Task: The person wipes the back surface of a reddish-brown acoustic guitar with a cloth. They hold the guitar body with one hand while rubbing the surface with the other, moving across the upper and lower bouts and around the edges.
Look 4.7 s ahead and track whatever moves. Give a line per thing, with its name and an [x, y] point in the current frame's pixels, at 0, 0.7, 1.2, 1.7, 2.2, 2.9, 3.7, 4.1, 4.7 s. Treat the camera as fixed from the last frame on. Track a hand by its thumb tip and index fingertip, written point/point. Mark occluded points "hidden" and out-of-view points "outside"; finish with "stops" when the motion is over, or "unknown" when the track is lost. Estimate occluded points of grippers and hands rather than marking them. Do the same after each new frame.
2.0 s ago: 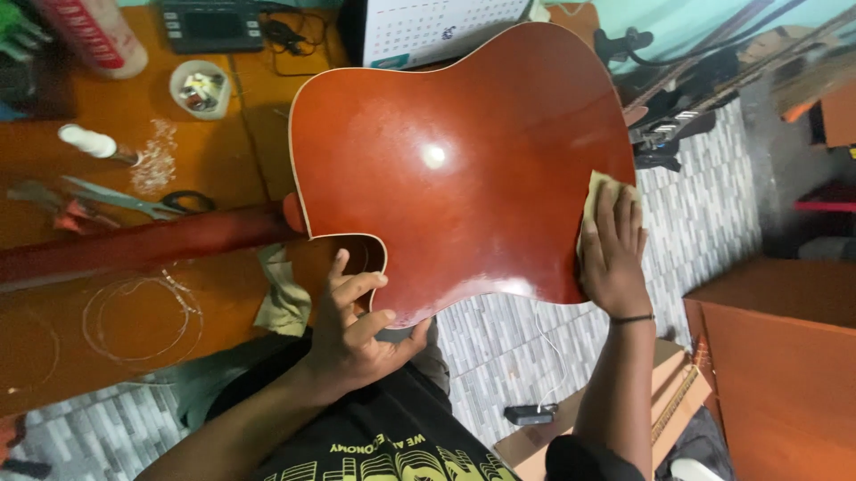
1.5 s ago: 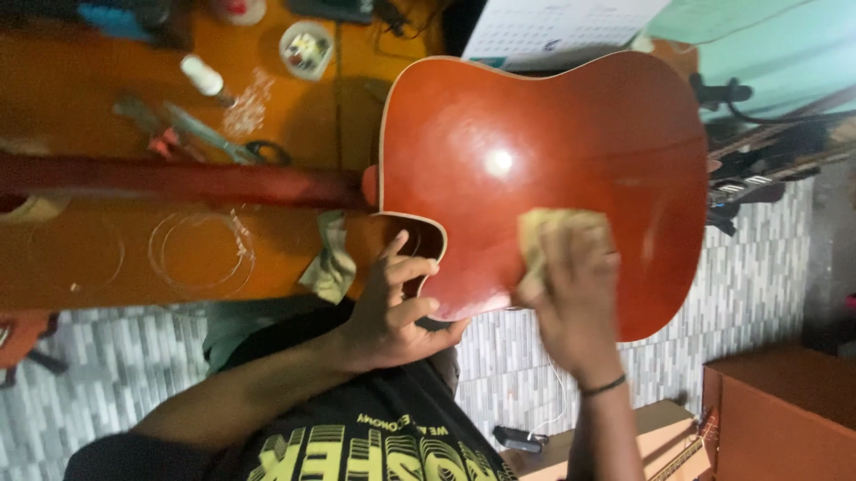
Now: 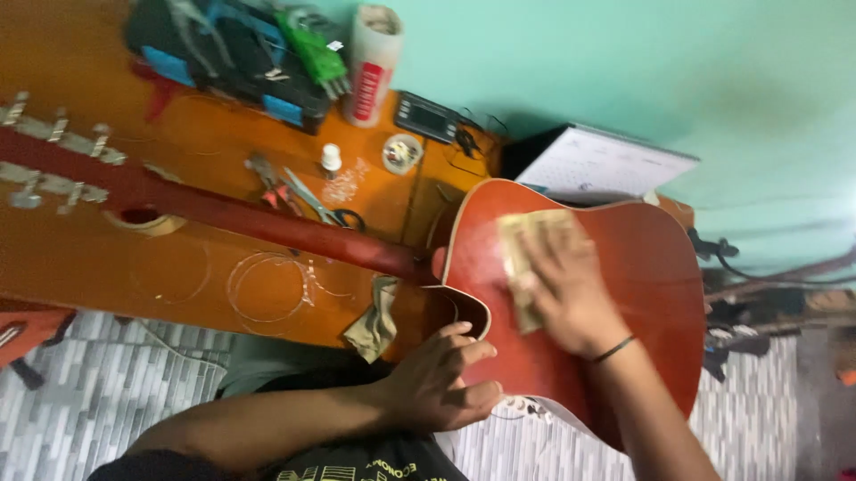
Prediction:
beige wiping cloth: [532, 254] [490, 201] [486, 217] [512, 221] [579, 229] [447, 248] [485, 233] [570, 256] [475, 266]
left hand: [501, 399]/[494, 386] [498, 391]/[494, 382] [496, 392]/[494, 385] [498, 396]/[487, 391] [502, 397]/[488, 383] [490, 400]/[479, 384] [499, 397]/[478, 382] [495, 395]/[472, 390] [399, 297]/[396, 287]
right hand: [527, 280]/[525, 232] [476, 240]/[479, 186] [474, 248]/[462, 203] [500, 239]/[499, 193] [554, 235]/[553, 197] [420, 278]/[407, 227] [466, 266]/[457, 217] [540, 277]/[544, 237] [461, 322]/[447, 280]

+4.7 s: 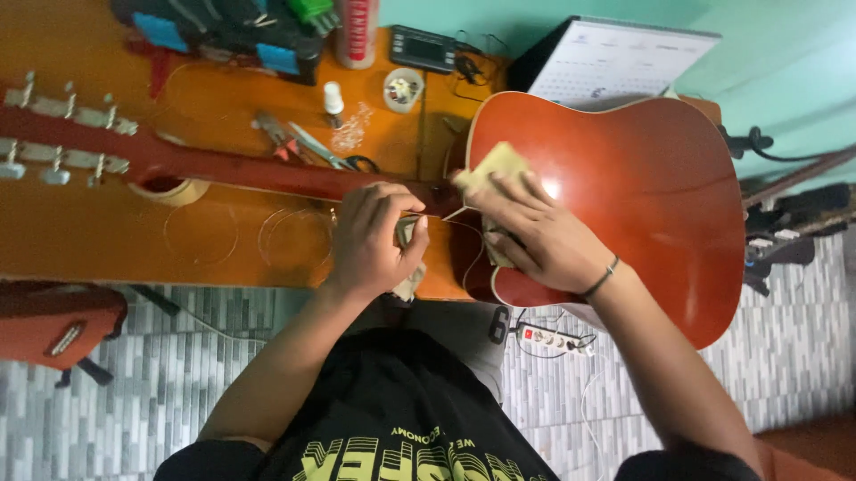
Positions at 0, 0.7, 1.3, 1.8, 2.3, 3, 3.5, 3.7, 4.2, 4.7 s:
beige wiping cloth: [495, 180] [494, 217] [481, 252] [493, 285] [491, 386] [538, 343] [552, 292] [536, 293] [589, 304] [566, 251]
left hand: [423, 218]/[420, 210] [501, 340]/[518, 241] [508, 354]/[503, 255] [505, 411]/[512, 294] [479, 404]/[474, 386] [521, 352]/[520, 342] [467, 314]/[491, 277] [456, 315]/[486, 271] [497, 328]/[520, 284] [491, 331]/[489, 271]
right hand: [489, 239]/[469, 199] [591, 281]/[577, 253] [803, 349]/[801, 302] [766, 369]/[782, 359] [507, 392]/[503, 383] [555, 336]/[551, 324] [525, 312]/[529, 282] [484, 329]/[520, 272] [527, 338]/[585, 279] [506, 273]/[541, 216]

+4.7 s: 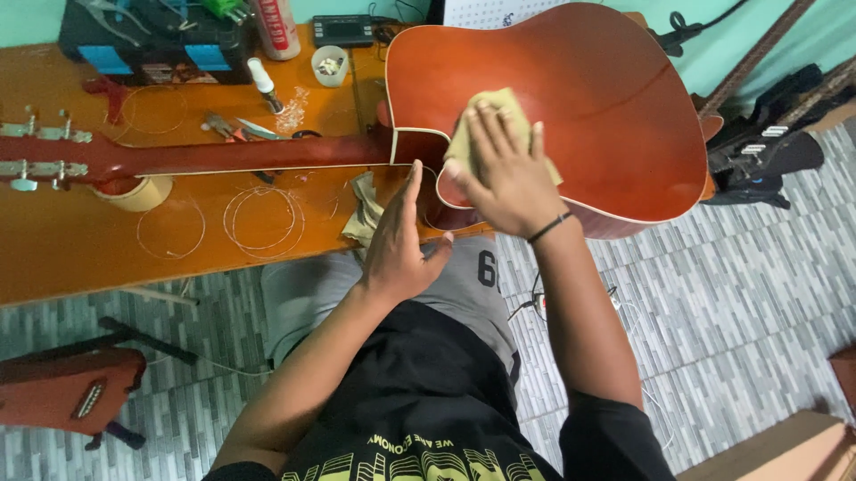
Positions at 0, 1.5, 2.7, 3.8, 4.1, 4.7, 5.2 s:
beige wiping cloth: [498, 134] [661, 217] [696, 202] [548, 223] [480, 223] [645, 188] [679, 92]
left hand: [451, 234]/[423, 165] [481, 222]/[470, 183] [493, 224]/[477, 184] [495, 234]/[476, 181] [496, 256]/[477, 180] [492, 222]/[476, 172] [492, 215]/[475, 166]
right hand: [446, 170]/[467, 112] [621, 218]/[652, 217] [720, 203]/[705, 164] [486, 241]/[540, 202] [438, 247]/[485, 209] [589, 194]/[637, 186] [671, 64]/[687, 96]

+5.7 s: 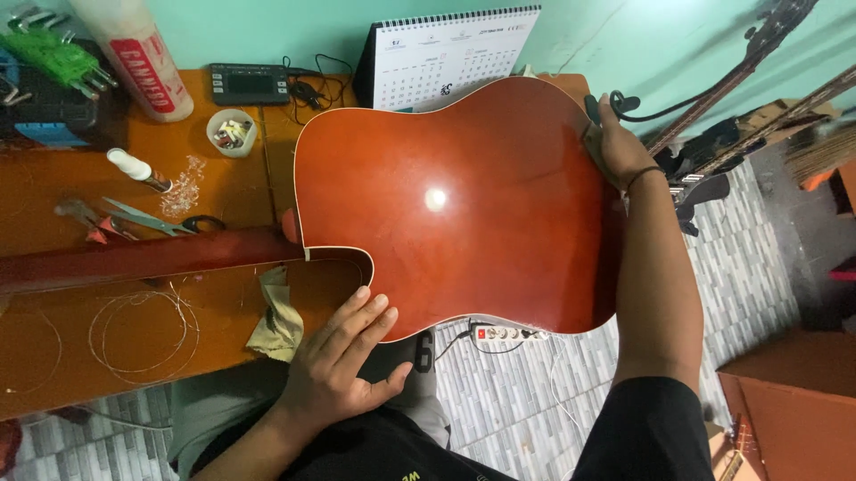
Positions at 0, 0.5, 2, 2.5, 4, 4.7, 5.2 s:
beige wiping cloth: [593, 128] [587, 122] [366, 130] [353, 123] [263, 238] [255, 232] [277, 178]
left hand: [410, 360]/[393, 312] [403, 354]/[389, 311] [381, 355]/[372, 322] [373, 357]/[371, 326] [362, 367]/[367, 331] [375, 362]/[372, 332] [368, 363]/[369, 330]
right hand: [603, 92]/[573, 144] [612, 82]/[549, 98] [312, 79]/[379, 133] [283, 81]/[376, 132] [292, 332]/[255, 260] [252, 258]/[273, 246] [306, 200]/[299, 190]

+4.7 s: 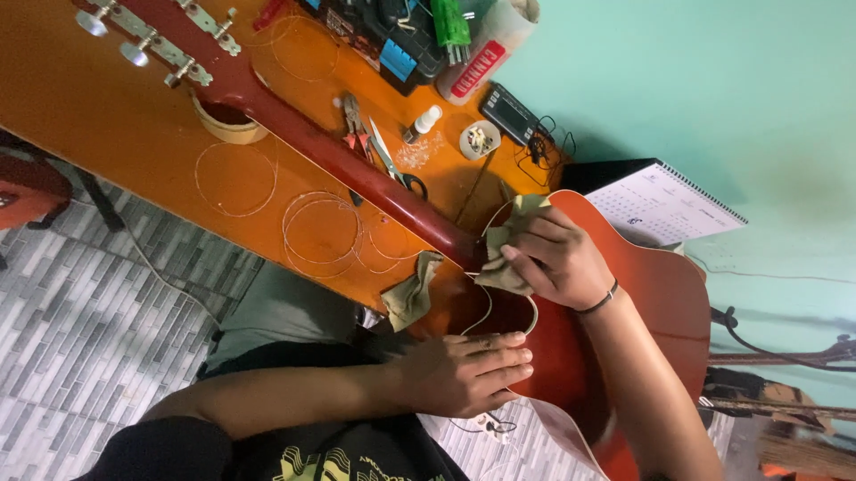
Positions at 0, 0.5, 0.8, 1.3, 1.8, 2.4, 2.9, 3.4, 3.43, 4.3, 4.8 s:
beige wiping cloth: [512, 246] [527, 211] [522, 244] [541, 226] [524, 255] [486, 322] [390, 371] [344, 427] [349, 423] [436, 259] [412, 235]
left hand: [518, 397]/[528, 373] [516, 395]/[527, 370] [513, 392]/[525, 365] [517, 389]/[526, 367] [511, 404]/[525, 367] [479, 331]/[493, 284] [395, 365]/[373, 375] [353, 413]/[329, 414] [356, 411]/[338, 408] [430, 254]/[448, 235] [424, 248]/[439, 228]
right hand: [503, 263]/[508, 261] [538, 242]/[533, 230] [519, 331]/[513, 253] [518, 306]/[520, 229] [511, 318]/[514, 268] [510, 307]/[496, 299] [380, 373]/[382, 385] [384, 416]/[388, 422] [394, 412]/[403, 421] [366, 452]/[371, 434] [375, 408]/[370, 407]

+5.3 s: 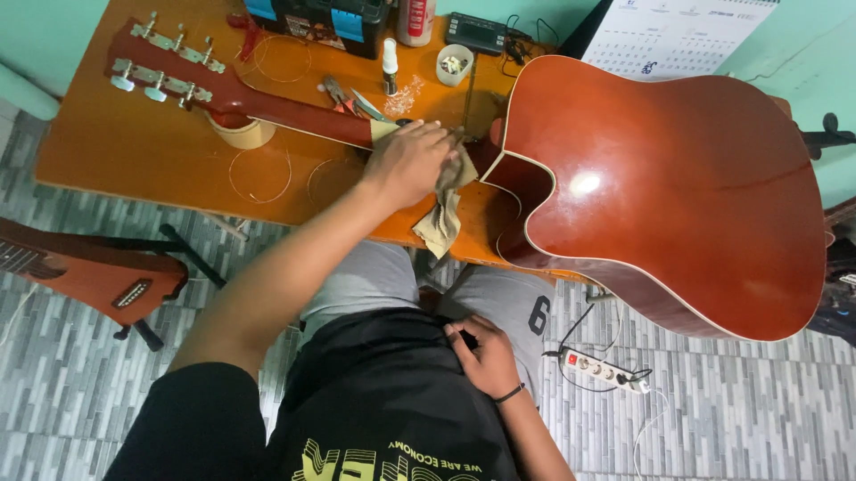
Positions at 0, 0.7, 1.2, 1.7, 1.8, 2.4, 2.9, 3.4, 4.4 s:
beige wiping cloth: [435, 154] [422, 148] [429, 147] [430, 151] [429, 149] [415, 147] [380, 150] [435, 160] [426, 152]
left hand: [456, 162]/[449, 151] [465, 165]/[461, 154] [467, 151]/[465, 146] [468, 154]/[470, 143] [465, 155]/[465, 148] [467, 164]/[455, 148] [382, 150]/[391, 135] [440, 154]/[445, 157] [449, 149]/[457, 153]
right hand: [451, 326]/[446, 333] [506, 184]/[506, 152] [494, 155]/[495, 102] [493, 162]/[493, 104] [492, 161]/[493, 104] [487, 173]/[495, 105] [480, 177]/[491, 105] [471, 188]/[492, 105] [466, 191]/[489, 105]

